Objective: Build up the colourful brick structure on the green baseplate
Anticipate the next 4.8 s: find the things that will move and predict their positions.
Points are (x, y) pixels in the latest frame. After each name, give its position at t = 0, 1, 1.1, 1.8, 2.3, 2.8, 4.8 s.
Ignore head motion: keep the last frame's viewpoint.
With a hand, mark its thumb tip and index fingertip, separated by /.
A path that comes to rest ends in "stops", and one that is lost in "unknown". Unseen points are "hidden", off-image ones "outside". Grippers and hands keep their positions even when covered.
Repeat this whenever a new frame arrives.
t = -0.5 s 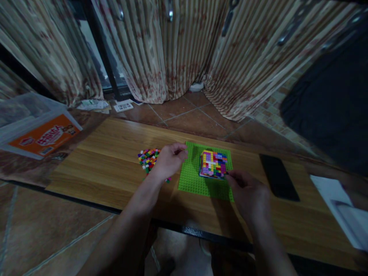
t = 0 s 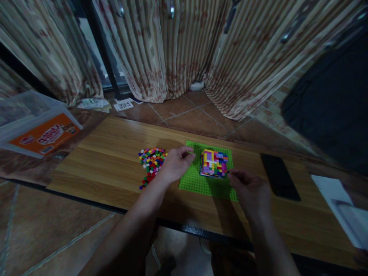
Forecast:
left hand: (194, 156)/(196, 151) (209, 166)/(208, 161) (210, 166)/(209, 161) (182, 154)/(182, 153) (185, 153)/(189, 150) (211, 161)/(211, 156) (183, 155)/(187, 157)
right hand: (229, 174)/(229, 173) (233, 169)/(237, 169) (234, 167)/(237, 168) (225, 169)/(226, 168) (224, 169)/(224, 168) (215, 170)/(214, 165) (230, 174)/(229, 177)

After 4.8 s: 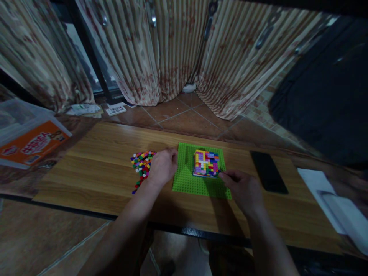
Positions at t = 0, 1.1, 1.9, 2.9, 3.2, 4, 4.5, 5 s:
green baseplate with colourful brick structure: (201, 169) (201, 169) (201, 169) (216, 175) (209, 173) (203, 176) stops
left hand: (175, 157)/(179, 159) (173, 159)/(178, 155) (197, 161)/(196, 160) (208, 172)/(208, 169) (198, 163)/(204, 160) (200, 152)/(204, 146) (205, 155)/(202, 146) (201, 153)/(204, 147)
right hand: (220, 173)/(220, 176) (221, 168)/(221, 176) (215, 170)/(216, 175) (234, 161)/(230, 164) (223, 166)/(221, 167) (233, 153)/(213, 149) (232, 156)/(216, 145) unknown

